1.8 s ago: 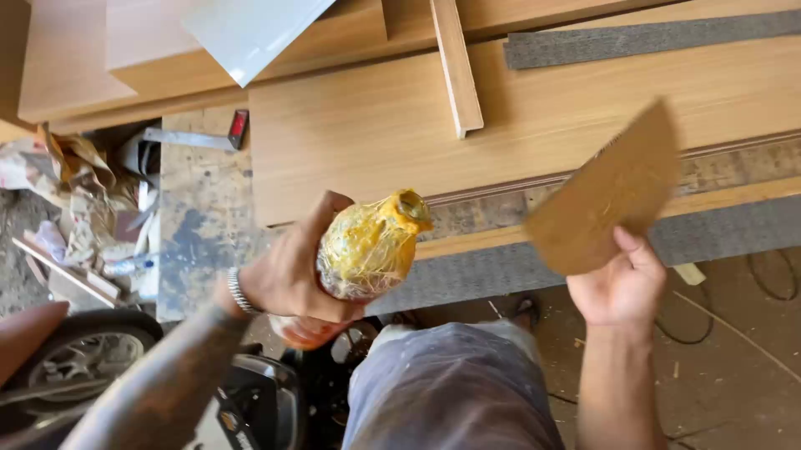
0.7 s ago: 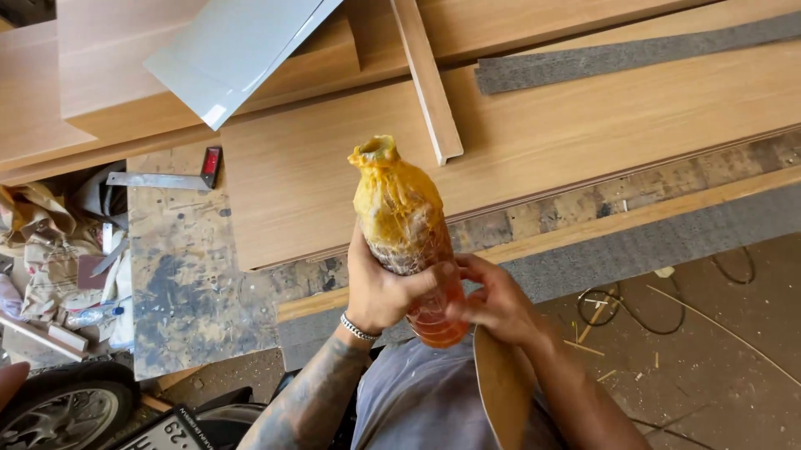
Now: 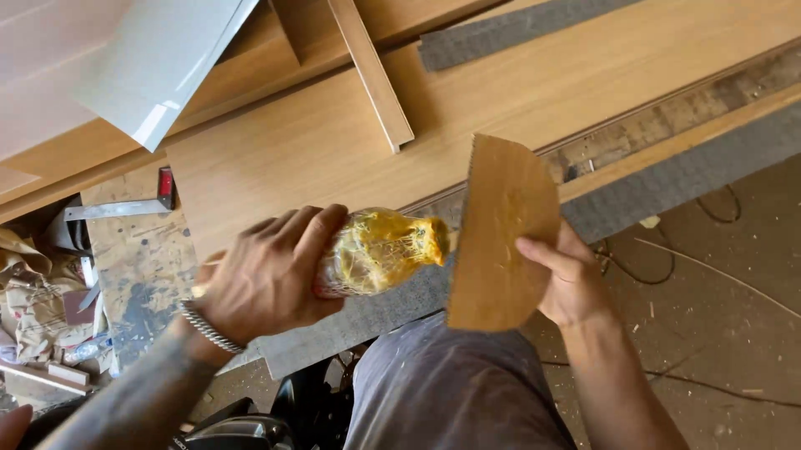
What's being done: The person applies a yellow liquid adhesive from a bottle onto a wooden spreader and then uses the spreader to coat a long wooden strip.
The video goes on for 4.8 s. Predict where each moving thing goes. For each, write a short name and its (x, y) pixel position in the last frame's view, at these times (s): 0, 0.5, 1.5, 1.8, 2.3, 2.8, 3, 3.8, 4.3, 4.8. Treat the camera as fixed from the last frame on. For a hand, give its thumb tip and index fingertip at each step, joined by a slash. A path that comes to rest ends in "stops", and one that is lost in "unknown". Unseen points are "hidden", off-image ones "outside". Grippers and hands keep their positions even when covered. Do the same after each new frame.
plastic bottle of yellow glue: (335, 257) (273, 267) (282, 265) (289, 238) (290, 210) (271, 226) (254, 234) (317, 231) (255, 164) (279, 211)
rounded wooden notched spreader: (503, 234) (490, 223) (497, 222) (496, 244) (488, 287) (449, 293) (432, 298) (390, 357) (449, 327) (505, 298)
left hand: (352, 296)/(341, 212) (314, 307)/(335, 230) (319, 313)/(349, 232) (331, 273)/(340, 200) (320, 247)/(313, 162) (294, 258)/(277, 185) (281, 267)/(261, 193) (337, 259)/(281, 217) (292, 173)/(224, 154) (328, 355)/(316, 315)
right hand: (521, 245)/(513, 198) (511, 224)/(511, 180) (523, 224)/(523, 169) (525, 244)/(514, 187) (511, 280)/(498, 217) (467, 286)/(461, 221) (446, 291)/(442, 227) (403, 352)/(388, 267) (461, 330)/(441, 281) (511, 305)/(485, 261)

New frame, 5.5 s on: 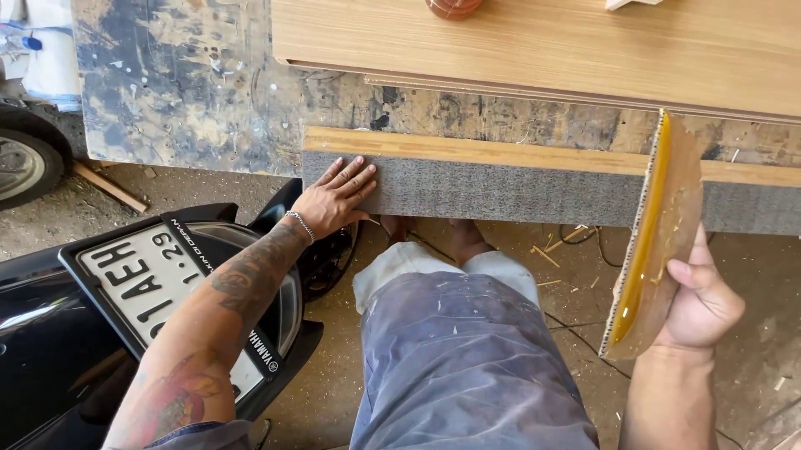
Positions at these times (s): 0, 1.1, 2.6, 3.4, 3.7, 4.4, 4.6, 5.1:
rounded wooden notched spreader: (653, 235) (416, 201) (372, 195) (381, 176) stops
left hand: (367, 218)/(377, 181) (320, 183)/(310, 178) (318, 172)/(312, 180) stops
right hand: (682, 268)/(677, 196) (420, 230)/(420, 198) (396, 216)/(370, 188) (395, 207)/(367, 174) (393, 205)/(367, 176) (404, 208)/(375, 174) (402, 207)/(375, 176) (397, 212)/(371, 181)

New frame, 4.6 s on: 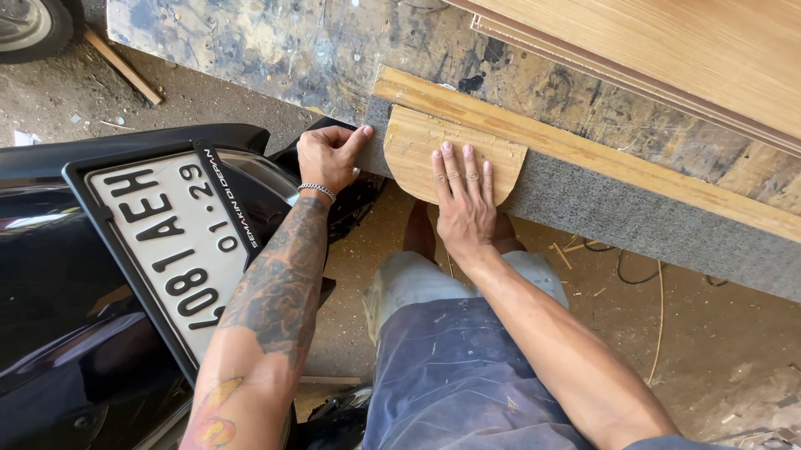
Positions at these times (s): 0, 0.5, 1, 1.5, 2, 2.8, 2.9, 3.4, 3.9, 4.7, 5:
rounded wooden notched spreader: (453, 157) (447, 160) (446, 153) (441, 171) (446, 161) (449, 182) (456, 180) (461, 153) (388, 132) (330, 129) (521, 147)
left hand: (366, 129)/(359, 138) (366, 131)/(360, 140) (367, 131)/(359, 140) (368, 130)/(360, 140) (368, 130)/(360, 141) (369, 135)/(361, 145) (369, 132)/(360, 142) (368, 131)/(359, 141) (305, 184)/(343, 173) (349, 258)/(381, 252) (373, 249)/(394, 252)
right hand: (455, 194)/(436, 154) (448, 199)/(430, 158) (452, 198)/(432, 150) (456, 212)/(430, 167) (462, 201)/(435, 159) (471, 230)/(455, 185) (468, 224)/(453, 180) (458, 208)/(465, 164) (388, 186)/(391, 146) (344, 157)/(346, 139) (535, 205)/(529, 117)

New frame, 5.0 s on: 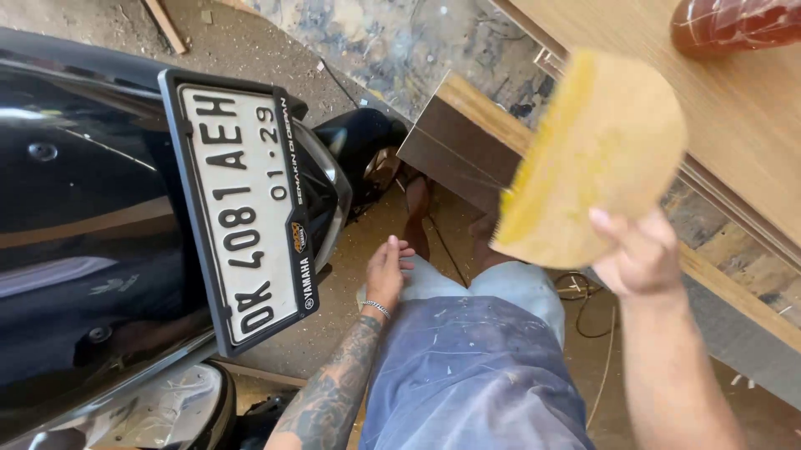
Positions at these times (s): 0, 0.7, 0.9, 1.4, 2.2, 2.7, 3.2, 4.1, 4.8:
rounded wooden notched spreader: (593, 160) (536, 225) (536, 219) (534, 214) (539, 214) (535, 225) (521, 249) (578, 275) (574, 240)
left hand: (392, 237)/(409, 246) (487, 240)/(487, 240) (475, 240)/(474, 242) (480, 233)/(480, 230) (460, 189)/(466, 209) (450, 174)/(471, 206) (433, 175)/(474, 205) (457, 202)/(455, 219) (490, 232)/(539, 175)
right hand: (598, 212)/(602, 138) (532, 265)/(537, 217) (528, 254)/(534, 208) (528, 249)/(533, 201) (538, 250)/(541, 203) (537, 263)/(536, 214) (527, 288)/(522, 236) (582, 316)/(585, 268) (572, 271)/(577, 233)

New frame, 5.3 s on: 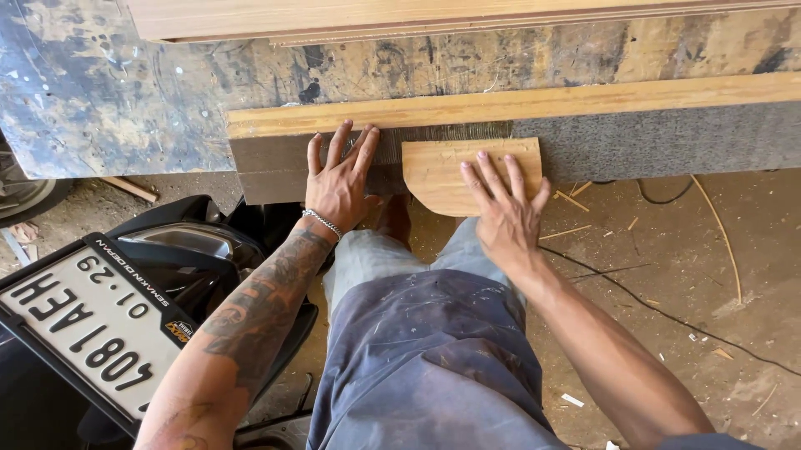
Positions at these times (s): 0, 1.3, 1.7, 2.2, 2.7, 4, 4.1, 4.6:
rounded wooden notched spreader: (471, 176) (554, 212) (543, 161) (536, 155) (540, 156) (522, 198) (518, 193) (512, 191)
left hand: (377, 204)/(374, 129) (384, 212)/(387, 142) (446, 192)/(450, 121) (444, 197)/(456, 119) (442, 197)/(460, 128) (444, 204)/(450, 128) (427, 205)/(439, 125) (409, 200)/(441, 125)
right hand: (496, 208)/(464, 168) (578, 254)/(557, 203) (561, 195)/(540, 153) (557, 193)/(531, 149) (563, 191)/(536, 150) (544, 233)/(521, 194) (537, 224)/(517, 188) (531, 227)/(508, 187)

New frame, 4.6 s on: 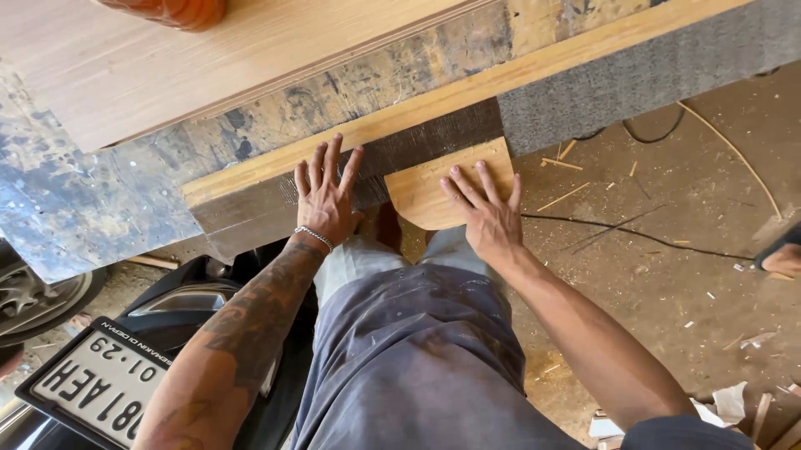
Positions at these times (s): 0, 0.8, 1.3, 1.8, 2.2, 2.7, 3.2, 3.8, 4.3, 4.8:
plastic bottle of yellow glue: (169, 11) (169, 11) (169, 11) (169, 11) (169, 11) (169, 11) (169, 11) (169, 11) outside outside
rounded wooden notched spreader: (451, 184) (447, 178) (448, 186) (455, 210) (438, 203) (434, 198) (472, 214) (608, 245) (707, 184) (741, 46)
left hand: (358, 218)/(360, 146) (362, 218)/(358, 144) (361, 218)/(354, 141) (360, 220)/(350, 140) (362, 225)/(355, 154) (349, 223)/(341, 148) (356, 238)/(343, 155) outside (201, 46)/(90, 33) (393, 67)/(283, 77)
right hand: (479, 212)/(444, 182) (477, 207)/(441, 175) (480, 218)/(444, 182) (488, 240)/(452, 208) (473, 234)/(437, 199) (466, 230)/(432, 195) (508, 244)/(482, 207) (591, 278)/(600, 269) (713, 211)/(703, 197) (790, 32)/(788, 23)

